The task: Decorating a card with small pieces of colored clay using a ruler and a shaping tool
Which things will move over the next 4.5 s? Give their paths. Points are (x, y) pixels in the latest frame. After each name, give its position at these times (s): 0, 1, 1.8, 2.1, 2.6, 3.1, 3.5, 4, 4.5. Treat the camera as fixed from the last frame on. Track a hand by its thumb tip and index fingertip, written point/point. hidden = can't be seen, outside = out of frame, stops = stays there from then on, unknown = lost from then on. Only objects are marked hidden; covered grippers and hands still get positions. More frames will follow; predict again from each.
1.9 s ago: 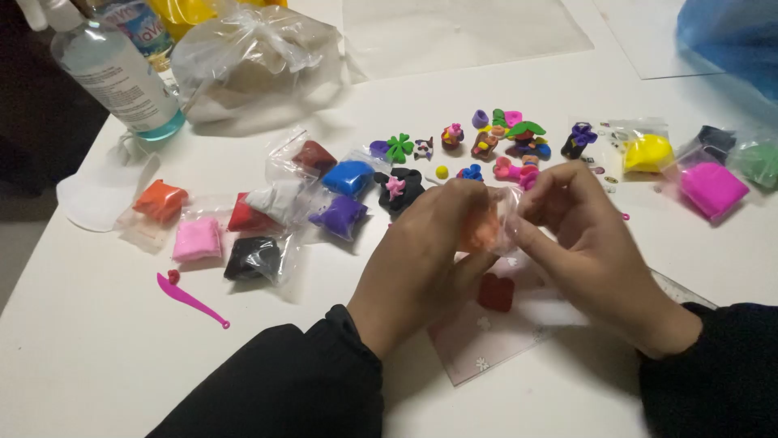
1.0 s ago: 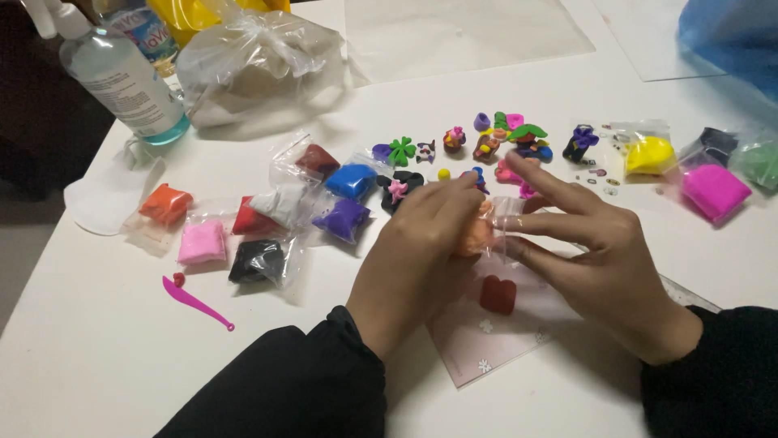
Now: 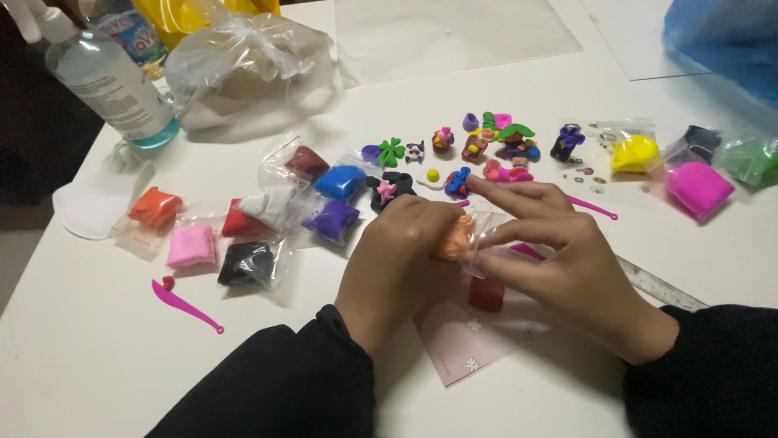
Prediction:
bag of peach clay: (462, 238) (468, 237) (453, 223) (452, 223) (465, 234) (465, 233) (463, 234) (461, 246) (465, 246)
left hand: (451, 256)/(458, 225) (467, 240)/(456, 237) (441, 239)/(445, 222) (439, 239)/(436, 226) (459, 243)/(449, 232) (454, 242)/(441, 245) (460, 248)/(457, 233) (467, 256)/(463, 211) (470, 255)/(465, 214)
right hand: (474, 264)/(475, 255) (483, 246)/(474, 240) (506, 211)/(485, 212) (500, 222)/(491, 222) (476, 258)/(465, 241) (478, 250)/(464, 229) (475, 252)/(459, 221) (478, 257)/(468, 227) (476, 259)/(466, 229)

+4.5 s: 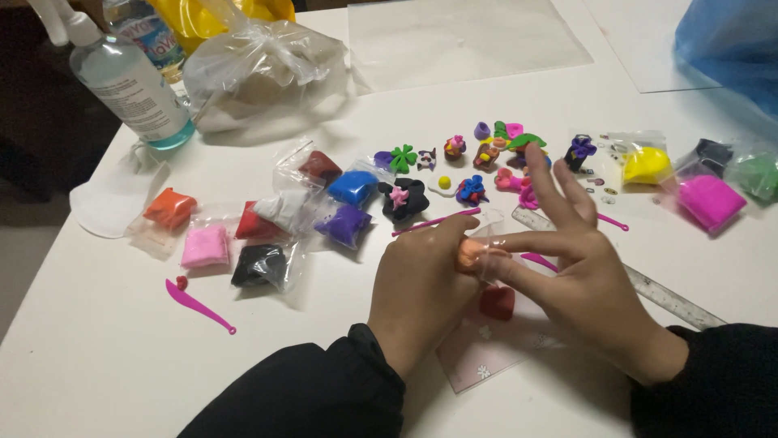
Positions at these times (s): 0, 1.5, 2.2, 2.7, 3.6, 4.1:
bag of peach clay: (475, 253) (456, 227) (452, 223) (454, 224) (417, 198) (446, 225)
small piece of peach clay: hidden (524, 202) (527, 214) (560, 201) (496, 278) (461, 320)
left hand: (480, 261)/(475, 221) (453, 237)/(453, 229) (461, 231)/(449, 230) (456, 238)/(450, 230) (450, 196)/(417, 179) (435, 184)/(448, 219)
right hand: (486, 266)/(477, 236) (532, 208)/(506, 207) (537, 208)/(523, 224) (544, 205)/(555, 222) (510, 222)/(478, 237) (458, 331)/(465, 321)

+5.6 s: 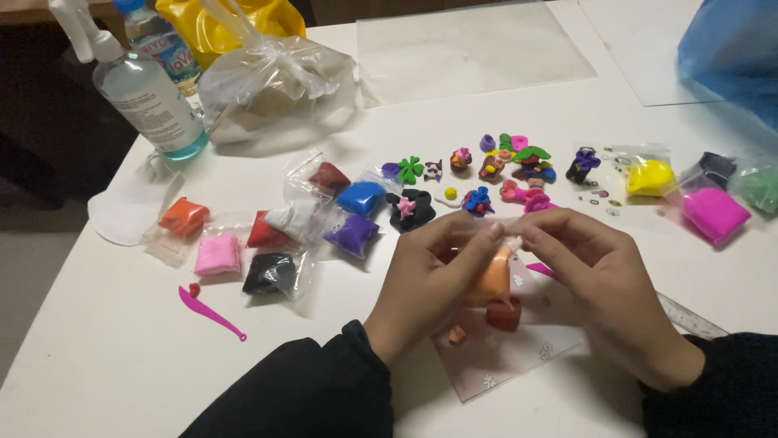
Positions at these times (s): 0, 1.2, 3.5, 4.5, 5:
bag of peach clay: (491, 268) (494, 255) (728, 298) (717, 267) (717, 267)
small piece of peach clay: (456, 335) (456, 335) hidden (474, 354) (479, 370)
pink floral card: (506, 342) (506, 342) (506, 342) (506, 342) (482, 322)
left hand: (497, 234)/(502, 239) (483, 225)/(493, 228) (528, 364)/(526, 273) (489, 390)/(466, 336) (477, 370)/(473, 368)
right hand: (526, 233)/(510, 233) (520, 242)/(517, 245) (671, 257)/(701, 261) (514, 336)/(498, 282) (502, 335)/(487, 294)

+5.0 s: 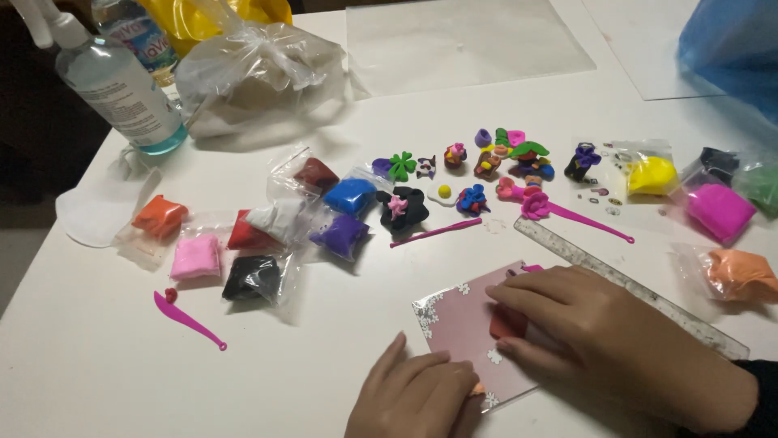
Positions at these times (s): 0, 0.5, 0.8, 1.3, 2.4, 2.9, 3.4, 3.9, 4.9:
small piece of peach clay: (478, 388) (482, 399) (483, 399) (483, 400) (482, 400) (482, 400) (498, 402) (466, 383) (527, 374)
flat red-brown clay shape: (506, 321) (519, 305) (526, 296) (525, 270) (470, 292) (470, 293) (479, 291) stops
left hand: (475, 384)/(470, 381) (480, 398)/(476, 385) (479, 398)/(478, 387) (475, 395)/(475, 391) (473, 395)/(475, 386) (475, 396)/(477, 386) (516, 408)/(483, 423) (481, 380)/(494, 394) (483, 384)/(523, 381)
right hand: (501, 346)/(485, 302) (540, 337)/(496, 301) (543, 303)/(515, 274) (540, 256)/(514, 245) (498, 345)/(463, 278) (496, 357)/(463, 279) (525, 402)/(483, 363) (495, 411)/(460, 368) (536, 384)/(497, 372)

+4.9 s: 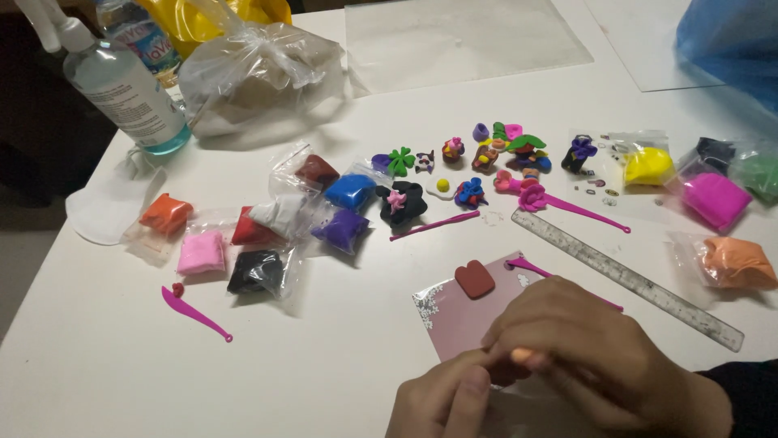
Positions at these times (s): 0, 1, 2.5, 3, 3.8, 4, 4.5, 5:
small piece of peach clay: (521, 355) (492, 374) hidden (501, 378) (480, 334) stops
clear ruler: (626, 279) (626, 279) (626, 279) (626, 279) (607, 268) (594, 240) (516, 327) (501, 333)
pink floral card: (472, 316) (472, 316) (472, 316) (472, 316) (507, 319) (480, 308) stops
left hand: (479, 367)/(520, 365) (507, 382)/(496, 375) (510, 393)/(496, 393) (495, 377)/(511, 377) (475, 354)/(459, 314) (471, 354)/(469, 321) (450, 370)/(437, 355) (472, 373)/(469, 332)
right hand: (529, 363)/(492, 354) (496, 380)/(481, 348) (498, 399)/(472, 366) (496, 388)/(493, 362) (627, 282)/(617, 267) (629, 264)/(614, 258) (529, 346)/(483, 304) (516, 349)/(499, 328)

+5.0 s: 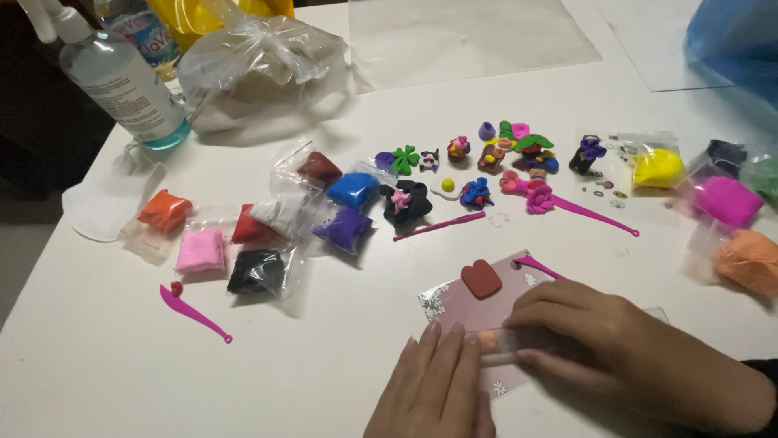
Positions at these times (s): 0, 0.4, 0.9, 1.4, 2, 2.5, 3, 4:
small piece of peach clay: (489, 339) (489, 339) (489, 339) (489, 339) (499, 368) hidden hidden hidden
clear ruler: (511, 342) (531, 337) (533, 337) (531, 338) (519, 364) (516, 365) (512, 380) (515, 320)
left hand: (478, 381)/(475, 338) (483, 388)/(469, 337) (478, 385)/(468, 336) (480, 387)/(468, 337) (506, 386)/(492, 336) (503, 366)/(498, 365) (482, 375)/(503, 378) (505, 429)/(507, 376)
right hand: (524, 356)/(505, 334) (518, 354)/(498, 330) (513, 352)/(500, 339) (516, 352)/(501, 336) (522, 364)/(499, 354) (525, 369)/(500, 356) (517, 383)/(493, 368) (535, 327)/(522, 315)

